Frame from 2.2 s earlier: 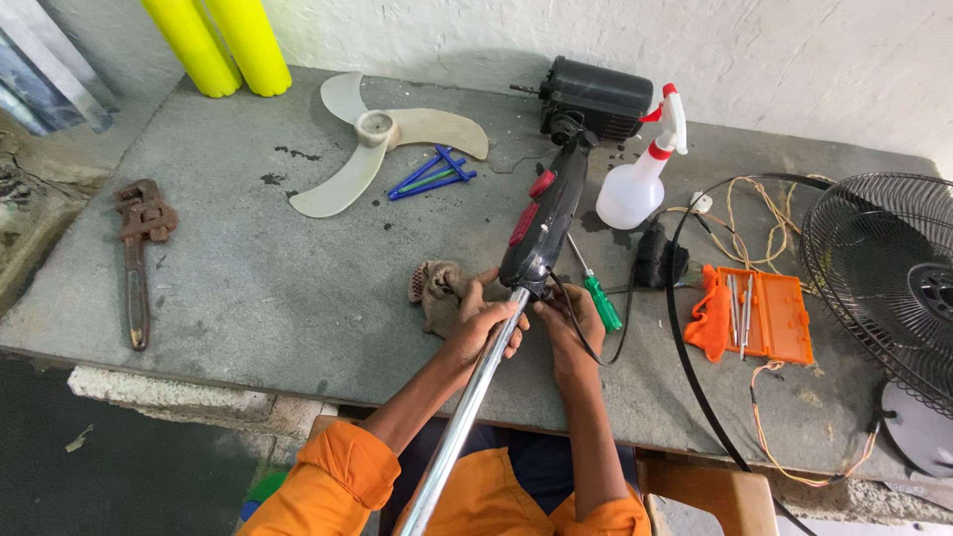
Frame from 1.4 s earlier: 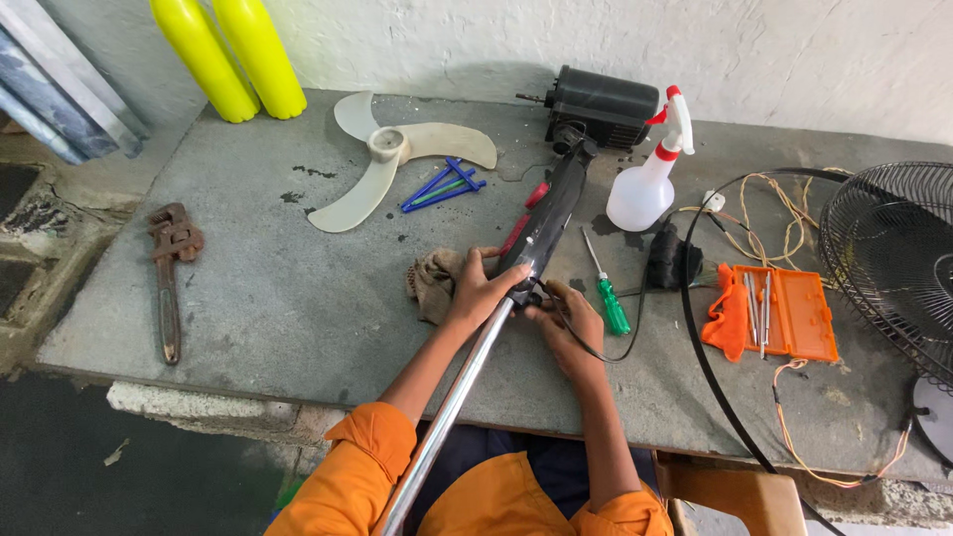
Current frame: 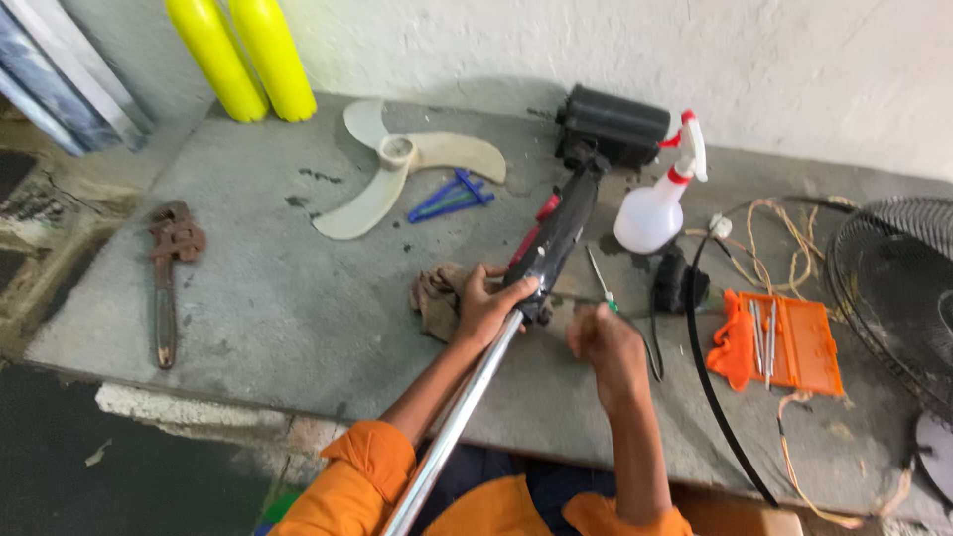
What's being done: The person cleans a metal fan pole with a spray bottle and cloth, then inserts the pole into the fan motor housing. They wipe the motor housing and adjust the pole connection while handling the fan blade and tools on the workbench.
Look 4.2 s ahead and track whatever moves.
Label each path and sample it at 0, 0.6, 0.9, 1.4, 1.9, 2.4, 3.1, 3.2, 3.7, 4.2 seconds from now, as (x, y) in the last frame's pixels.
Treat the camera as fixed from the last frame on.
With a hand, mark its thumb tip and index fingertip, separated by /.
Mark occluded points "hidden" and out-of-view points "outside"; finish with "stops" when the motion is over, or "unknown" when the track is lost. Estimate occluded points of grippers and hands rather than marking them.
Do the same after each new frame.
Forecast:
left hand: (530, 282)/(509, 273) (531, 280)/(510, 272) (533, 285)/(512, 275) (532, 284)/(511, 275) (535, 294)/(514, 282) (535, 293)/(511, 280) (530, 281)/(506, 268) (528, 275)/(506, 264) (514, 267)/(512, 269) (516, 270)/(514, 273)
right hand: (600, 301)/(568, 313) (571, 347)/(570, 315) (553, 348)/(560, 309) (555, 354)/(559, 306) (554, 362)/(560, 309) (560, 372)/(563, 324) (545, 323)/(557, 277) (536, 325)/(556, 285) (555, 291)/(547, 316) (559, 299)/(545, 323)

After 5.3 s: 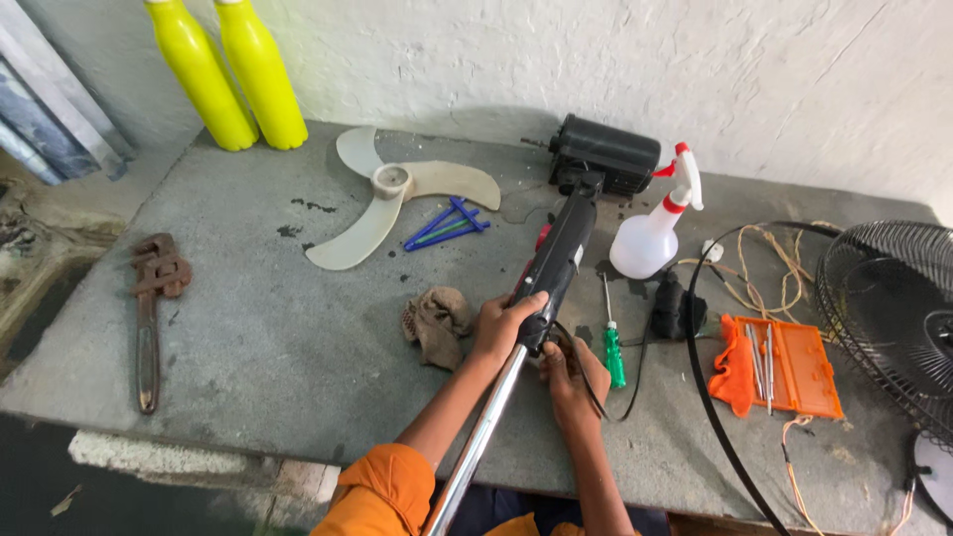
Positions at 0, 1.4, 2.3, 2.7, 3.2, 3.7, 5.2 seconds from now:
black fan motor housing with chrome pole: (558, 261) (539, 243) (549, 250) (555, 261) (555, 268) (554, 259) (547, 259)
left hand: (539, 297)/(541, 307) (508, 282)/(530, 294) (515, 292)/(530, 305) (530, 306)/(537, 313) (524, 305)/(534, 311) (528, 300)/(533, 308) (507, 288)/(521, 305)
right hand: (547, 344)/(550, 347) (538, 342)/(545, 345) (537, 346)/(544, 319) (556, 326)/(547, 348) (540, 339)/(550, 341) (550, 337)/(558, 332) (542, 335)/(536, 353)

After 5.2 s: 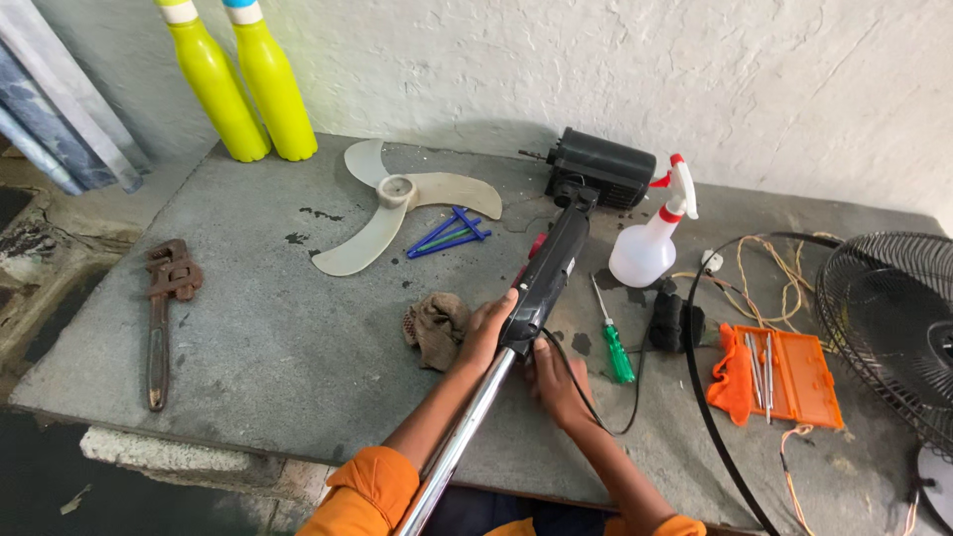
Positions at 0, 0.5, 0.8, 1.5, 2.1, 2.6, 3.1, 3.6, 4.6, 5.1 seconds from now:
black fan motor housing with chrome pole: (548, 268) (548, 271) (550, 270) (549, 274) (540, 286) (432, 333) (442, 325) (440, 322) stops
left hand: (508, 294)/(522, 312) (515, 302)/(519, 308) (519, 304)/(518, 305) (516, 313)/(511, 309) (523, 356)/(498, 314) (387, 402)/(391, 340) (484, 350)/(466, 273) (474, 327)/(470, 283) stops
right hand: (541, 341)/(535, 360) (531, 345)/(535, 362) (544, 339)/(525, 360) (538, 344)/(527, 352) (520, 407)/(508, 396) (558, 390)/(545, 413) (508, 256)/(534, 264) (507, 268)/(530, 268) (520, 272)/(521, 248) (517, 275)/(511, 246)

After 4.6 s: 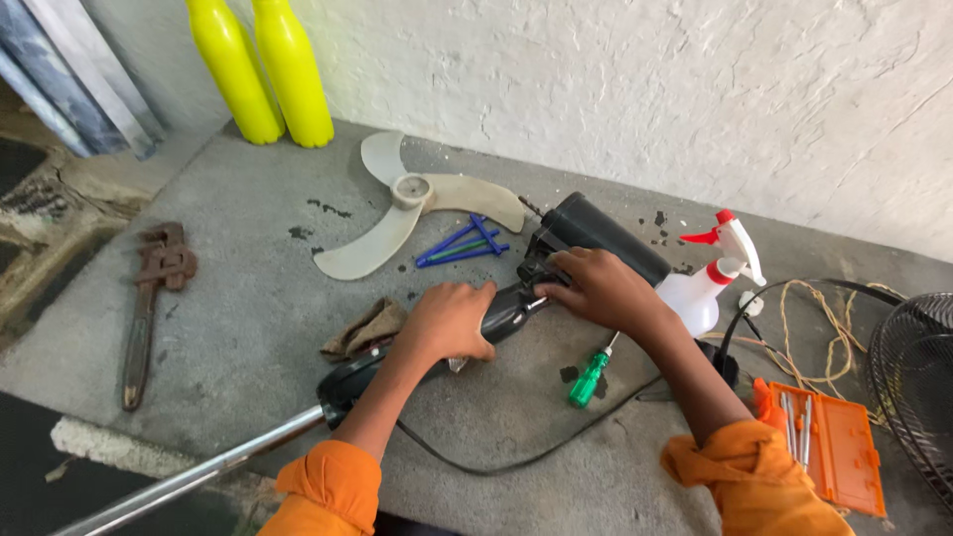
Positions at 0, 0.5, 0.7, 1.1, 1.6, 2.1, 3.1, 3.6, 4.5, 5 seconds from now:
right hand: (542, 299)/(544, 271) (537, 301)/(533, 266) (551, 304)/(516, 268) (557, 300)/(521, 257) (571, 289)/(575, 233) (570, 297)/(583, 248) (553, 318)/(560, 288) (544, 324)/(560, 279) (540, 327)/(553, 304) (541, 323)/(553, 300)

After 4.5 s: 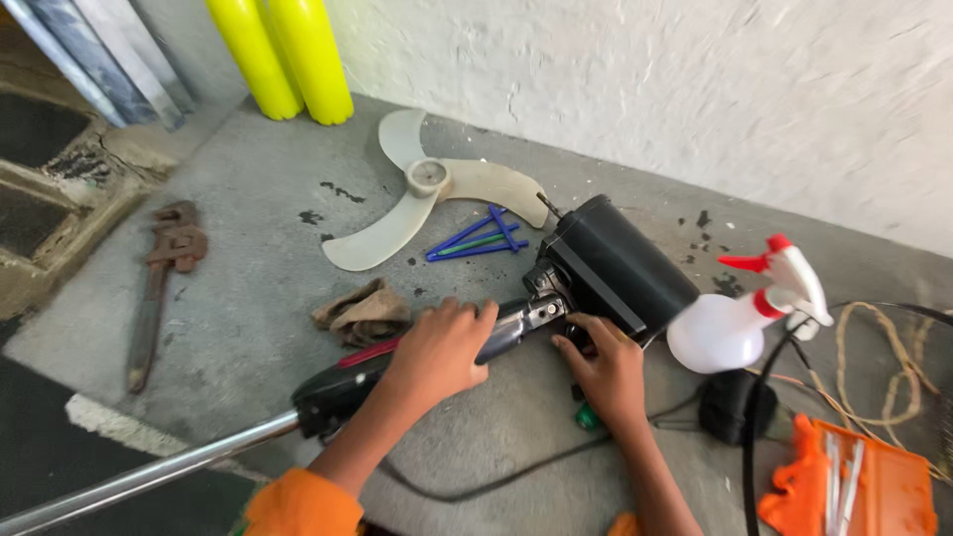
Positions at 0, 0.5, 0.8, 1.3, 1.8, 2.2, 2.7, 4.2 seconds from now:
right hand: (555, 338)/(571, 313) (557, 334)/(571, 309) (552, 339)/(567, 314) (552, 349)/(566, 325) (553, 345)/(567, 321) (554, 345)/(565, 319) (563, 343)/(573, 316) (563, 303)/(568, 301)

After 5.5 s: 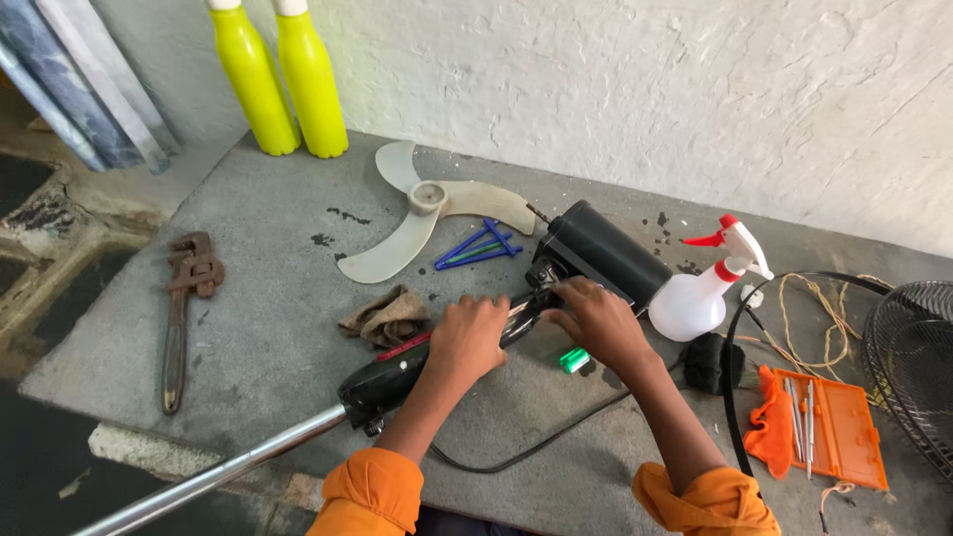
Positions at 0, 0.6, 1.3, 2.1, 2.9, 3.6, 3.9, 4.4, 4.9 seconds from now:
brown cloth: (384, 317) (384, 317) (384, 317) (384, 317) (384, 317) (454, 270) (580, 359) (579, 352) (582, 402)
black cloth: (710, 362) (710, 362) (696, 338) (593, 366) (677, 363) (705, 396) stops
left hand: (500, 356)/(493, 312) (500, 358)/(498, 312) (587, 359)/(584, 362) (570, 361)/(570, 358) (573, 340)/(575, 324) (575, 349)/(578, 345) (566, 341)/(583, 347) (574, 351)/(588, 347) (591, 367)/(601, 339)
right hand: (544, 320)/(549, 284) (576, 324)/(561, 319) (697, 355)/(695, 337) (578, 400)/(589, 389) (688, 367)/(720, 341) (502, 291)/(488, 254) (612, 360)/(611, 340) (601, 367)/(591, 352) (622, 353)/(597, 358)

